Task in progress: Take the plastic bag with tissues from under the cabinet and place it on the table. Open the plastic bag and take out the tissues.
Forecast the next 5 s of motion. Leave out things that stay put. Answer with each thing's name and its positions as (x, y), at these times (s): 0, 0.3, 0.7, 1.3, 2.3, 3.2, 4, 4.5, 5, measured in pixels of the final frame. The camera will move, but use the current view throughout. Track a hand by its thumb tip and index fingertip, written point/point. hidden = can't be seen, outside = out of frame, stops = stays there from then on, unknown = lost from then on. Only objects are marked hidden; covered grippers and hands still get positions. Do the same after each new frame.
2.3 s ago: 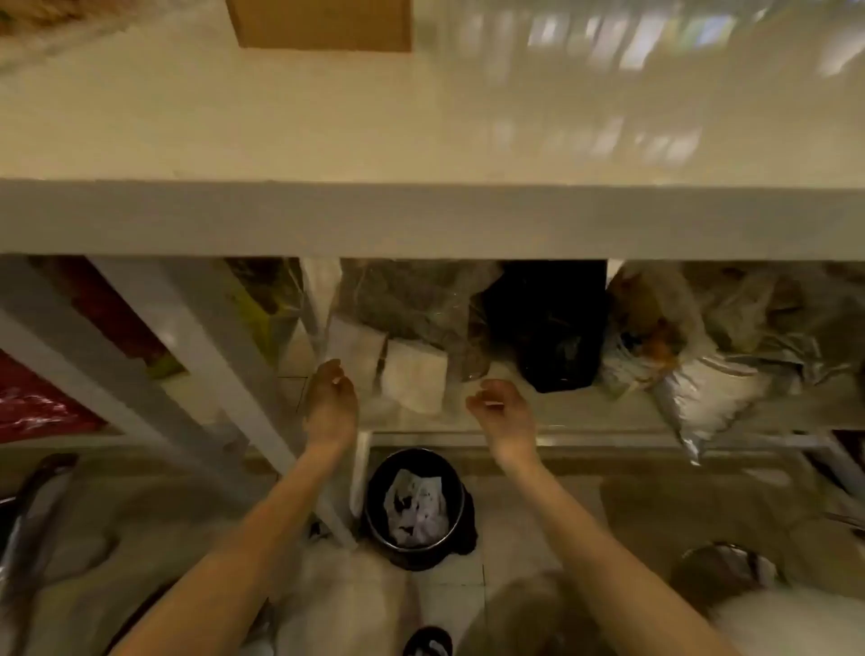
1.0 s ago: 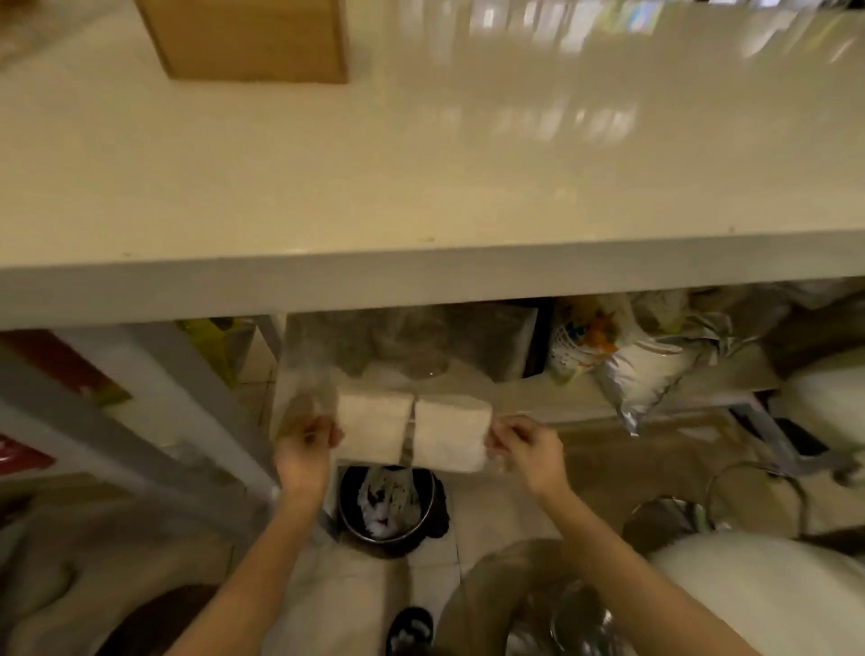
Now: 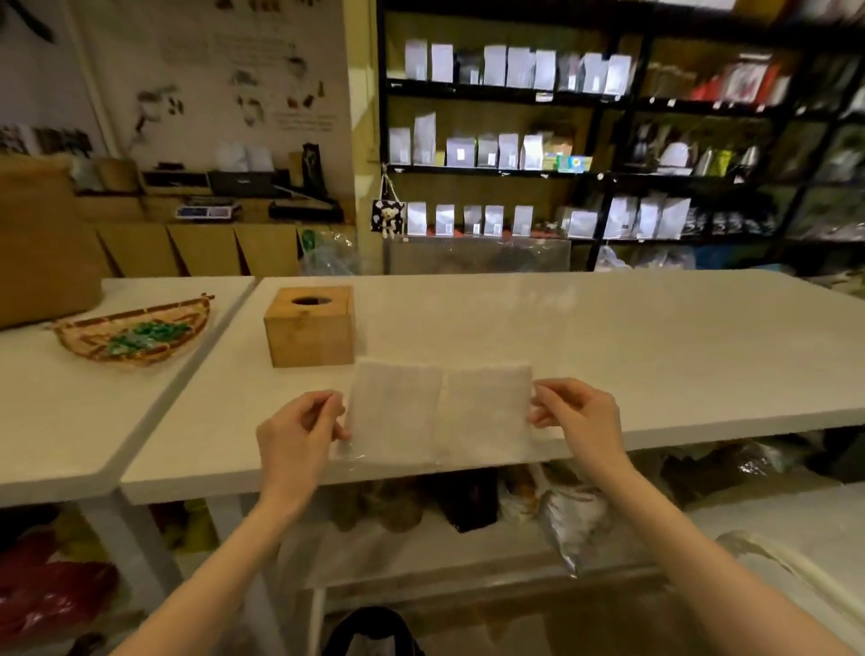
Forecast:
clear plastic bag: (441, 406) (435, 325) (431, 332) (440, 347) (447, 349) (419, 317) stops
stack of white tissues: (395, 413) (396, 358) (406, 362) (410, 371) stops
stack of white tissues: (487, 413) (470, 348) (466, 342) (463, 317) stops
wooden tissue box lid with oval hole: (311, 303) (311, 303) (311, 303) (311, 303) (311, 303) (312, 304) (313, 286) (313, 271) (312, 250)
left hand: (337, 395)/(343, 389) (353, 341)/(358, 353) (359, 349)/(365, 364) (454, 309)/(454, 324) (443, 318)/(454, 336) (315, 321)/(301, 282) (308, 273)/(301, 282) (303, 258)/(292, 258) (356, 232)/(342, 213)
right hand: (541, 390)/(532, 388) (517, 345)/(513, 339) (505, 347)/(508, 344) (504, 335)/(503, 332) (498, 347)/(495, 372) (331, 316)/(334, 282) (323, 267)/(333, 292) (331, 249)/(327, 268) (375, 283)/(383, 276)

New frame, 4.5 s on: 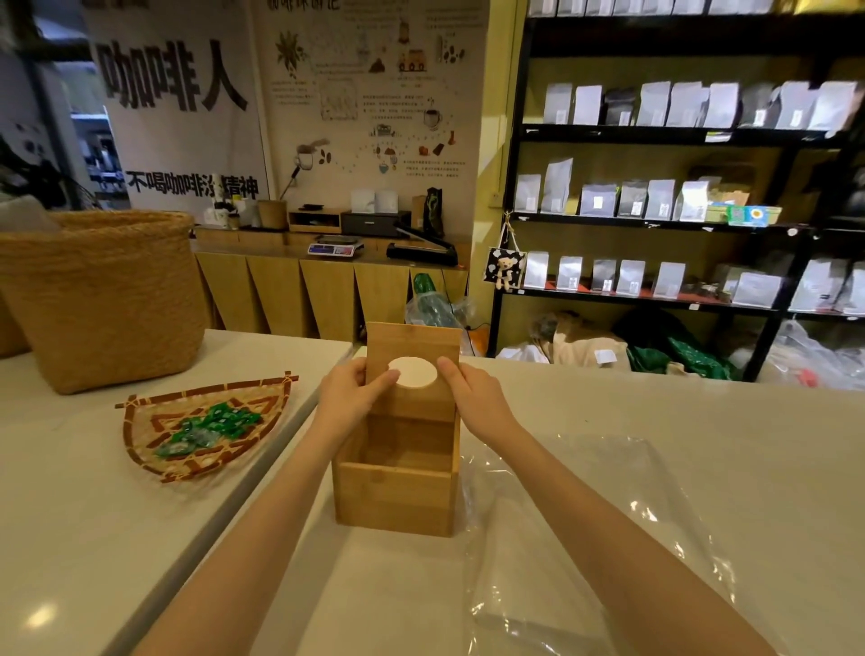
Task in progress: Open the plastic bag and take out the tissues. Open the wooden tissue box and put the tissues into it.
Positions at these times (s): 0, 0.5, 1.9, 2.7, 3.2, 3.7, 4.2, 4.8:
clear plastic bag: (601, 555) (601, 555) (608, 573) (584, 534) (584, 535) (580, 551) (582, 580) (582, 580)
stack of white tissues: (534, 582) (534, 582) (534, 582) (563, 535) outside outside (618, 553) (404, 417)
left hand: (400, 366)/(387, 358) (482, 364)/(462, 324) outside/(674, 637) (512, 516)/(522, 466) (523, 519)/(541, 493) (529, 525)/(549, 497) (541, 474)/(630, 550) (391, 398)/(381, 406)
right hand: (439, 358)/(430, 377) (497, 425)/(509, 403) outside (557, 645)/(551, 545) outside outside (703, 571)/(662, 540) (443, 391)/(438, 393)

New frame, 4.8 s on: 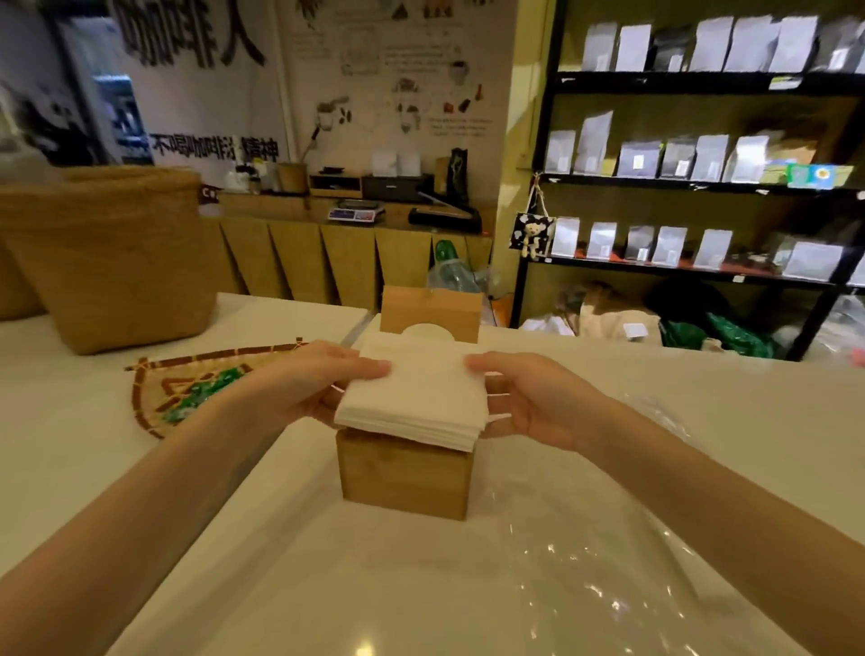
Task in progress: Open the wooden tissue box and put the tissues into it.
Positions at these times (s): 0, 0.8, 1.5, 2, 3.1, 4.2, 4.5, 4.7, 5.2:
clear plastic bag: (615, 555) (615, 555) (615, 555) (615, 555) (615, 555) (593, 535) (591, 559) (588, 554) (591, 550)
stack of white tissues: (416, 390) (419, 406) (415, 428) stops
stack of white tissues: (703, 561) (703, 561) (703, 561) (703, 561) (703, 561) (703, 561) (703, 561) (733, 523) (726, 531)
left hand: (401, 369)/(391, 377) (398, 371)/(379, 377) (393, 399)/(375, 412) (376, 406)/(371, 384) (478, 390)/(448, 383) (787, 650)/(800, 592) (773, 548)/(773, 499) (666, 488)/(672, 451) (669, 472)/(668, 446)
right hand: (460, 363)/(454, 365) (454, 373)/(459, 376) (450, 392)/(451, 402) (457, 390)/(453, 398) (481, 379)/(474, 370) outside (725, 629)/(720, 531) (704, 593)/(720, 536) (690, 618)/(690, 566)

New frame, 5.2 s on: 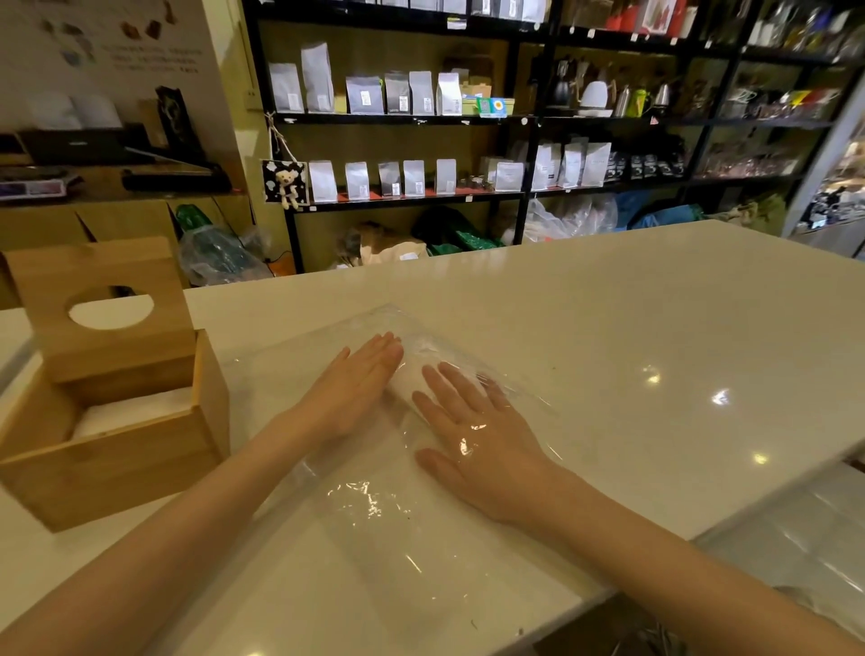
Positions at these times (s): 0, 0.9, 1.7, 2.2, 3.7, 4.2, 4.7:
clear plastic bag: (385, 446) (399, 438) (393, 476) (387, 411) stops
stack of white tissues: (439, 379) (507, 485) (534, 454) (310, 384) (103, 376) (117, 402) (117, 404)
left hand: (397, 353)/(401, 334) (391, 388)/(397, 357) (364, 348)/(376, 348) (262, 362)/(279, 358) (57, 357)/(49, 366) (80, 402)/(56, 407) (83, 405)/(88, 378)
right hand: (424, 452)/(429, 417) (516, 606)/(486, 497) (584, 473)/(579, 428) (355, 348)/(336, 349) (153, 333)/(174, 331) (174, 363)/(191, 361) (160, 387)/(182, 366)

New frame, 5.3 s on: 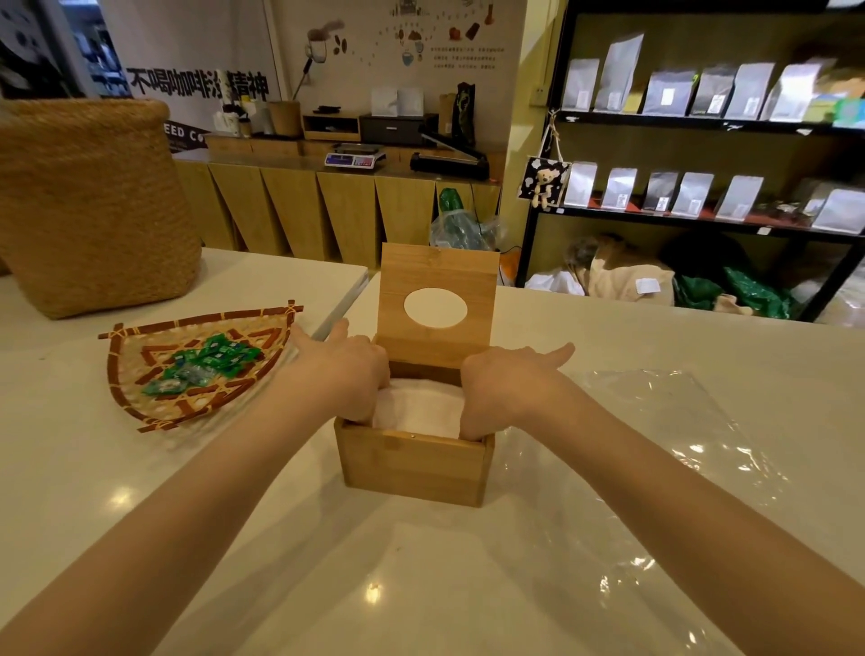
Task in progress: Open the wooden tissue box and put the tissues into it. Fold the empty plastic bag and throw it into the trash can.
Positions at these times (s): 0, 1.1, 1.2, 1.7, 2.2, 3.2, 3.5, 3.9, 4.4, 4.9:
clear plastic bag: (642, 500) (642, 500) (642, 500) (642, 500) (647, 555) (712, 518) (735, 464) (742, 303) (783, 402) (727, 407)
stack of white tissues: (419, 408) (433, 426) (433, 426) (433, 426) hidden hidden hidden hidden hidden hidden
wooden tissue box lid with oval hole: (437, 306) (435, 317) (432, 359) (425, 390) stops
left hand: (360, 400)/(385, 383) (421, 323)/(432, 286) (407, 362)/(431, 337) (439, 461)/(437, 413) (631, 582)/(590, 517) (649, 395)/(613, 331) (668, 324)/(660, 312) (681, 205)/(649, 182) (773, 367)/(734, 351) (659, 347)/(654, 327)
right hand: (478, 426)/(482, 408) (466, 303)/(457, 325) (455, 372)/(437, 366) (473, 437)/(456, 394) (833, 546)/(839, 546) outside outside outside outside outside/(855, 396)

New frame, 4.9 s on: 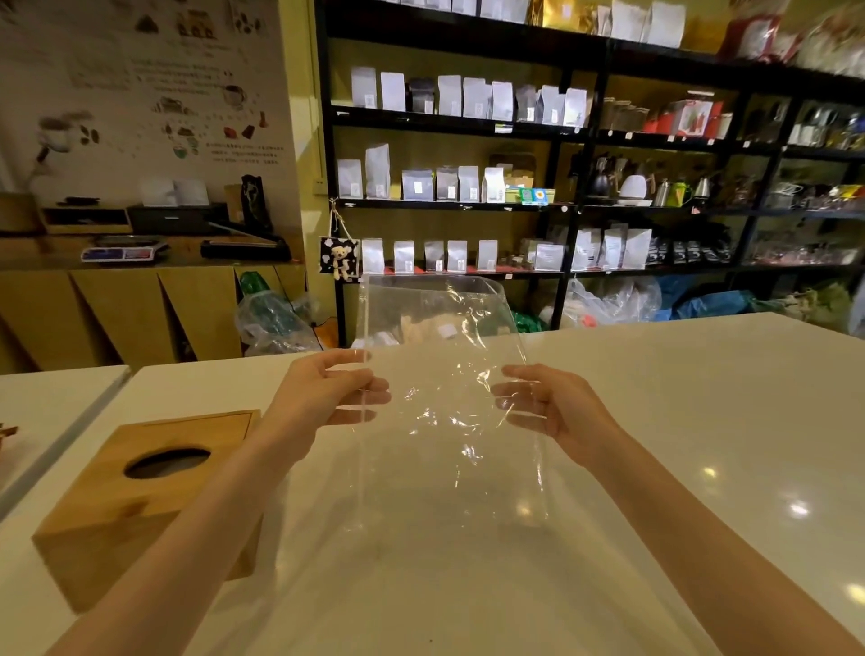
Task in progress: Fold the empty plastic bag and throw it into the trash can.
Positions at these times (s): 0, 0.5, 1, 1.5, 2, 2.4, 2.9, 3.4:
clear plastic bag: (446, 403) (439, 434) (475, 483) hidden hidden outside outside outside
left hand: (373, 369)/(374, 356) (376, 366)/(378, 359) (382, 439)/(380, 442) outside outside outside outside outside
right hand: (510, 374)/(497, 371) (504, 389)/(496, 361) (528, 370)/(524, 383) (577, 540)/(477, 565) outside outside outside outside

